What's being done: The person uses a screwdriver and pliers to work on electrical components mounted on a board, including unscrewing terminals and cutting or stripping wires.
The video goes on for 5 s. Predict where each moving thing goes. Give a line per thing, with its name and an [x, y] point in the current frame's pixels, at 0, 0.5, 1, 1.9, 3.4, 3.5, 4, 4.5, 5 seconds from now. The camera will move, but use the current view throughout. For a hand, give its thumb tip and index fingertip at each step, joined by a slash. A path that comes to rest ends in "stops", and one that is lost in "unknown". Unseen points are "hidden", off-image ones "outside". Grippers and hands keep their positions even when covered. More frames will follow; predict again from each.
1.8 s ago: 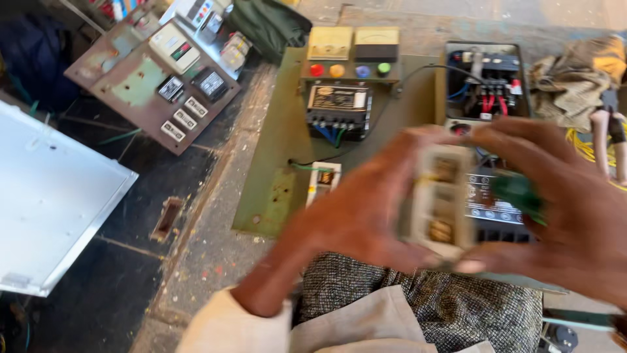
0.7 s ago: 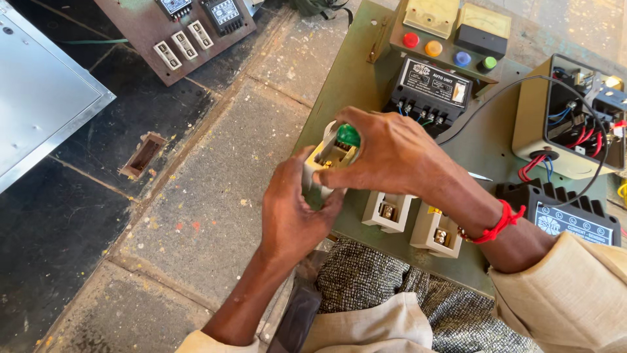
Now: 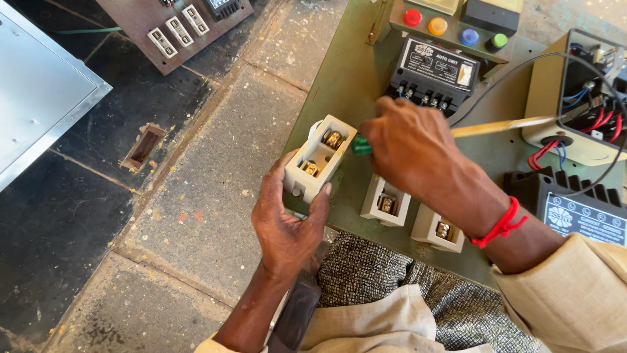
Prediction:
white ceramic fuse holder: [319, 158] [335, 170] [339, 177] [345, 177] [339, 174] stops
green-handled screwdriver: [446, 134] [395, 125] [456, 134] [422, 128] [377, 134] [379, 136] [375, 142] [380, 131] [371, 139]
left hand: [326, 186]/[295, 151] [337, 203]/[304, 168] [345, 211]/[311, 187] [348, 213]/[320, 194] [344, 206]/[314, 188] [344, 207]/[315, 187] [343, 207]/[314, 185] [343, 207]/[313, 181] [344, 209]/[314, 172]
right hand: [375, 149]/[375, 143] [377, 133]/[378, 126] [531, 87]/[504, 108] [536, 86]/[457, 110] [379, 148]/[386, 73] [382, 147]/[389, 68] [374, 157]/[379, 98] [365, 123]/[387, 69] [365, 148]/[364, 87]

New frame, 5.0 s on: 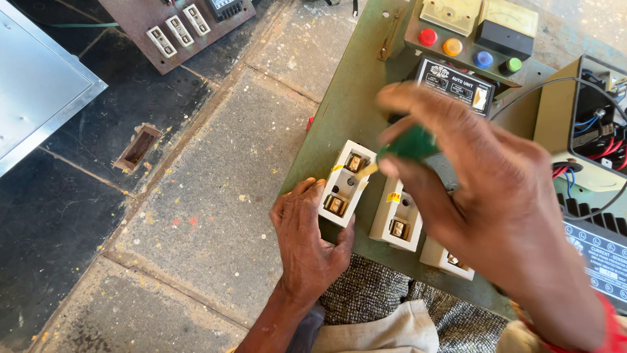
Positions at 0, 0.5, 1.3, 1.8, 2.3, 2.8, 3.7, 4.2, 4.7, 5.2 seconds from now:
white ceramic fuse holder: [346, 183] [344, 187] [344, 193] [344, 185] [346, 181] [345, 182] [365, 183] [359, 203] stops
green-handled screwdriver: [392, 155] [399, 160] [446, 153] [406, 148] [390, 158] [395, 147] [442, 142] [425, 171] [431, 169] [435, 171]
green metal panel with electrical components: [475, 162] [475, 162] [475, 162] [475, 162] [475, 162] [475, 162] [498, 171] [482, 178] [482, 174] [484, 173]
left hand: [347, 221]/[319, 182] [351, 216]/[323, 180] [348, 212]/[323, 181] [350, 212]/[322, 178] [353, 208]/[321, 177] [355, 211]/[322, 180] [327, 190]/[303, 177] [360, 251]/[297, 178] [368, 258]/[301, 171] [354, 246]/[333, 209]
right hand: [383, 163]/[389, 101] [396, 169]/[400, 107] [413, 158]/[440, 77] [383, 151]/[401, 84] [376, 143]/[404, 91] [397, 144]/[411, 76] [456, 129]/[481, 56] [421, 171]/[451, 104] [437, 173]/[460, 105] [431, 163]/[478, 111]

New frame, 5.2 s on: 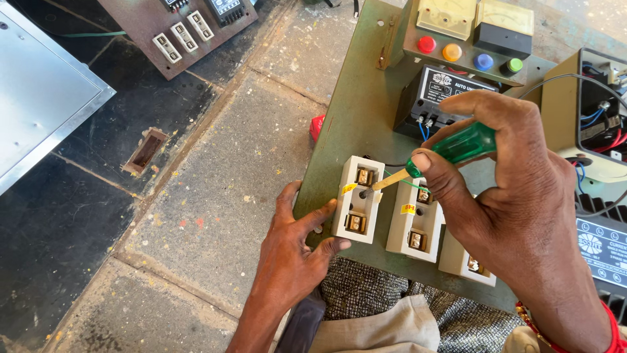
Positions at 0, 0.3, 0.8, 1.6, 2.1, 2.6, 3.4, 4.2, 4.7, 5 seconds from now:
white ceramic fuse holder: [359, 199] [357, 200] [363, 202] [380, 205] [380, 205] [380, 205] [448, 214] [480, 209] [435, 210] [418, 207]
green-handled screwdriver: [423, 165] [442, 156] [473, 265] [498, 301] [498, 300] [497, 301] [542, 321] [574, 325] [543, 295] [523, 297]
green metal panel with electrical components: [480, 170] [479, 168] [485, 174] [496, 175] [497, 185] [494, 188] [561, 201] [600, 233] [583, 246] [563, 233]
left hand: [352, 242]/[331, 207] [351, 244]/[331, 207] [330, 262]/[337, 212] [335, 266]/[355, 218] [337, 272]/[349, 223] [334, 264]/[358, 245] [406, 279]/[430, 244] [418, 319]/[469, 235] [414, 271]/[478, 200] [404, 263]/[474, 193]
right hand: [419, 157]/[462, 107] [470, 138]/[516, 86] [370, 255]/[373, 219] [411, 291]/[411, 264] [410, 290]/[421, 249] [414, 297]/[427, 251] [524, 335]/[592, 257] [580, 346]/[574, 306] [478, 285]/[486, 265] outside

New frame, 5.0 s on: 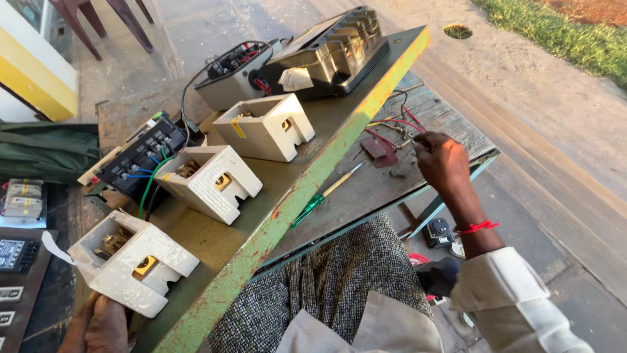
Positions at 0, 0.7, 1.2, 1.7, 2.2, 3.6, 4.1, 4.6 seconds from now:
white ceramic fuse holder: [132, 263] [122, 212] [73, 143] [66, 143] [72, 146] [84, 148] stops
green metal panel with electrical components: [253, 167] [252, 155] [239, 132] [225, 146] [229, 146] [235, 150] stops
left hand: [159, 299]/[110, 237] [137, 346]/[68, 254] [46, 280]/[36, 217] [33, 281]/[27, 213] [41, 282]/[38, 217] [59, 286]/[54, 220] [69, 288]/[54, 222] [79, 286]/[57, 224]
right hand: [416, 144]/[416, 137] [383, 149]/[383, 149] [190, 208]/[179, 194] [144, 193]/[139, 179] [147, 196]/[141, 187] [152, 192]/[128, 209] stops

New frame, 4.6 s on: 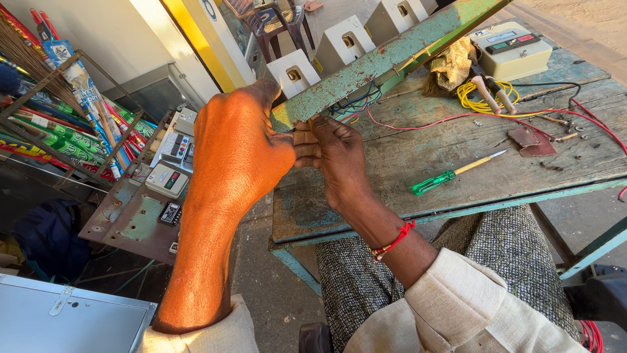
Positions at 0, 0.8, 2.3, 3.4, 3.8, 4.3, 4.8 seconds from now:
right hand: [315, 116]/[299, 129] [317, 115]/[298, 130] [316, 124]/[302, 132] [303, 154]/[312, 133] [301, 132]/[315, 130] [314, 117]/[301, 128] [307, 118]/[300, 129]

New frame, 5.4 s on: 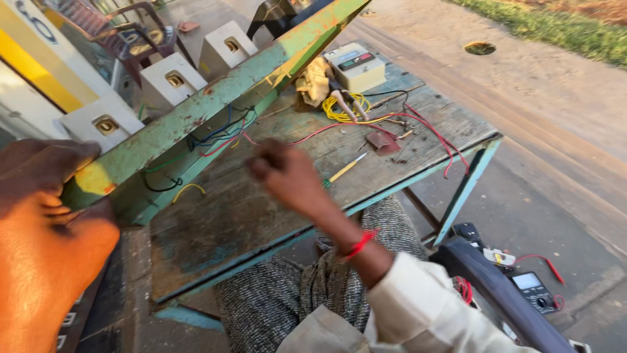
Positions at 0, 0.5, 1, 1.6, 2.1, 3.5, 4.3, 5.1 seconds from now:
white ceramic fuse holder: [101, 123] [100, 126] [120, 116] [113, 120] [116, 119] [113, 119] [114, 123] [117, 125]
green metal panel with electrical components: [216, 108] [216, 105] [241, 85] [217, 96] [217, 97] [215, 98] [216, 97] [218, 102]
left hand: [104, 198]/[91, 153] [104, 203]/[85, 157] [119, 191]/[108, 143] [116, 190]/[106, 148] [117, 187]/[107, 143] [116, 190]/[107, 146] [112, 191]/[105, 146] [121, 197]/[106, 149]
right hand: [258, 163]/[259, 163] [417, 147]/[420, 140] [319, 149]/[310, 141] [158, 172]/[162, 173] [155, 172]/[155, 180] [133, 199]/[153, 191] [143, 208]/[155, 176] [162, 179]/[170, 187]

